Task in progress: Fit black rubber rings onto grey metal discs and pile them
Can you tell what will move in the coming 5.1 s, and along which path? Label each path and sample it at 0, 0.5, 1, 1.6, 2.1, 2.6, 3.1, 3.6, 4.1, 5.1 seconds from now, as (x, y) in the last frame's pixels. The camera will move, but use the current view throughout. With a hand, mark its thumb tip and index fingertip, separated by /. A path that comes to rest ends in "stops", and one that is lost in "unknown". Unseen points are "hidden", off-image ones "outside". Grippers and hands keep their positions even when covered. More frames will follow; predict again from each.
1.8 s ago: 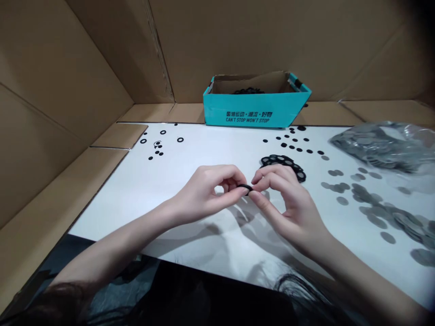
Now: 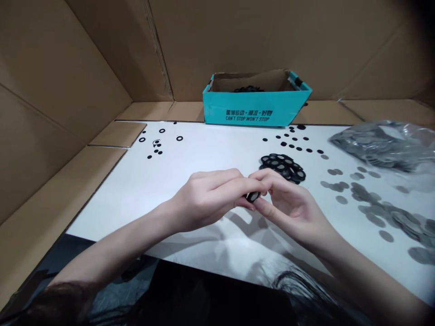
black rubber ring with grey metal disc: (252, 196) (247, 190) (247, 189) (252, 193) (256, 195) (255, 188) (253, 189) (253, 188) (251, 192) (274, 167)
left hand: (251, 195)/(265, 195) (245, 190)/(247, 196) (241, 188)/(245, 195) (252, 198)/(263, 194) (261, 207)/(261, 195) (257, 199)/(247, 198) (249, 192)/(244, 199) (248, 192)/(241, 198) (241, 190)/(236, 200) (238, 167)/(235, 178)
right hand: (250, 197)/(255, 206) (255, 190)/(254, 195) (256, 190)/(254, 196) (258, 190)/(258, 198) (256, 194)/(260, 202) (257, 189)/(259, 194) (254, 191)/(265, 168) (253, 190)/(261, 169) (251, 195)/(258, 178) (269, 173)/(270, 159)

